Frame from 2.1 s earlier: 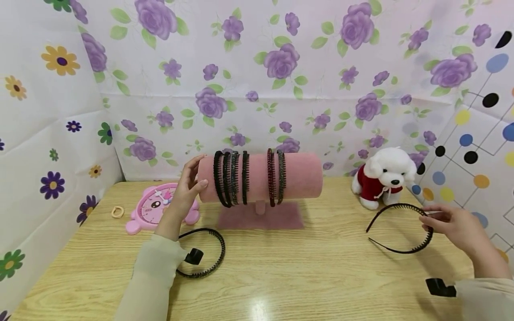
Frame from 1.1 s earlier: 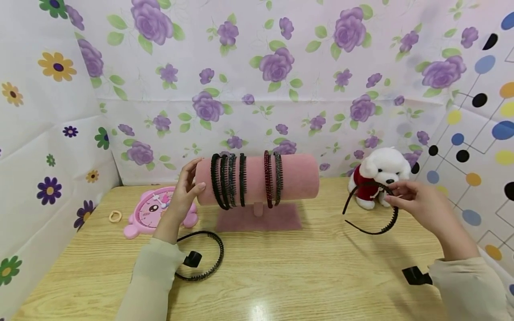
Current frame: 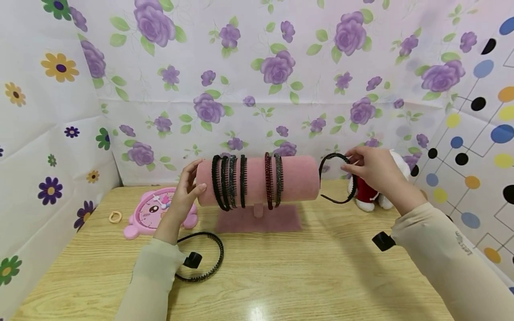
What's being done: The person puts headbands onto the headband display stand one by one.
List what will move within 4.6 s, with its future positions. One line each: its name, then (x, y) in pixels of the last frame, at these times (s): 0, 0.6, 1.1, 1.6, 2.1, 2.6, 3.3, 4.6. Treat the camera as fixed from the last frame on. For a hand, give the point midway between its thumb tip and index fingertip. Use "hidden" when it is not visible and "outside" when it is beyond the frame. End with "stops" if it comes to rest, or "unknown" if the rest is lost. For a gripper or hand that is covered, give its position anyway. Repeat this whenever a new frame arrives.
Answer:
black toothed headband: (338, 178) (323, 172) (320, 174) (316, 177) (314, 178) (311, 178) (310, 179) (306, 179)
right hand: (338, 162) (318, 157) (311, 159) (307, 165) (307, 167) (301, 165) (302, 166) (297, 175)

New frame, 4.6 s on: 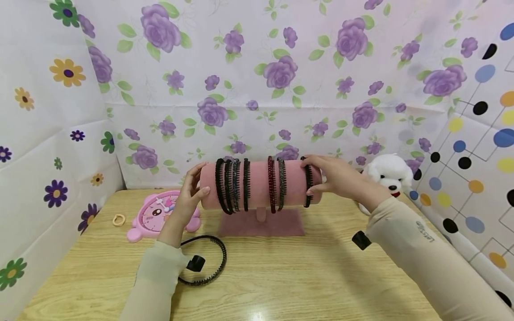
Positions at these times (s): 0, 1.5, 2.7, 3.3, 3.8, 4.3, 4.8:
black toothed headband: (308, 182) (294, 183) stops
right hand: (300, 178) (286, 179) (289, 175) (256, 212) (234, 230) (224, 238) (220, 241)

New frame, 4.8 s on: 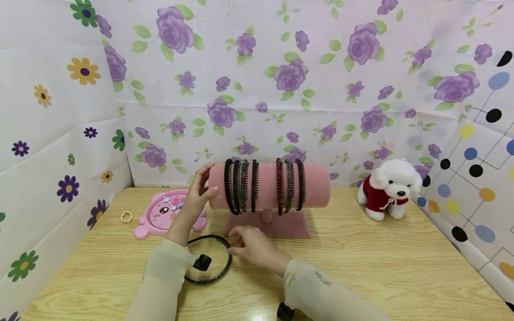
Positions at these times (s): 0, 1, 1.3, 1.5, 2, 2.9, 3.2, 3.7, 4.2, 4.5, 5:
dark rhinestone toothed headband: (208, 259) (213, 265) (217, 262) (221, 259) (235, 258) (280, 252) (297, 251) (324, 247) (343, 231) (347, 220) (347, 196)
right hand: (226, 241) (230, 244) (236, 242) (239, 239) (250, 237) (284, 231) (298, 229) (320, 227) (339, 211) (344, 198) (343, 178)

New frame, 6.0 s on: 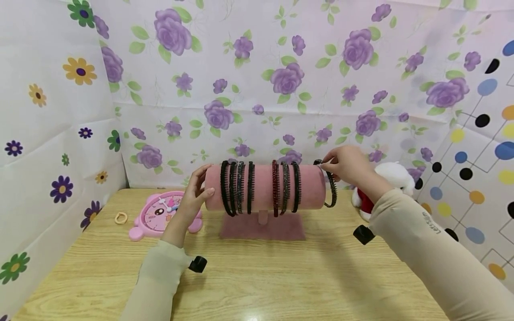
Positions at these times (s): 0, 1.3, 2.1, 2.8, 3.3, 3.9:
dark rhinestone toothed headband: (330, 184) (320, 186) (319, 187) (315, 187) (311, 187) (310, 188)
right hand: (317, 166) (309, 169) (308, 181) (306, 181) (302, 180) (302, 181)

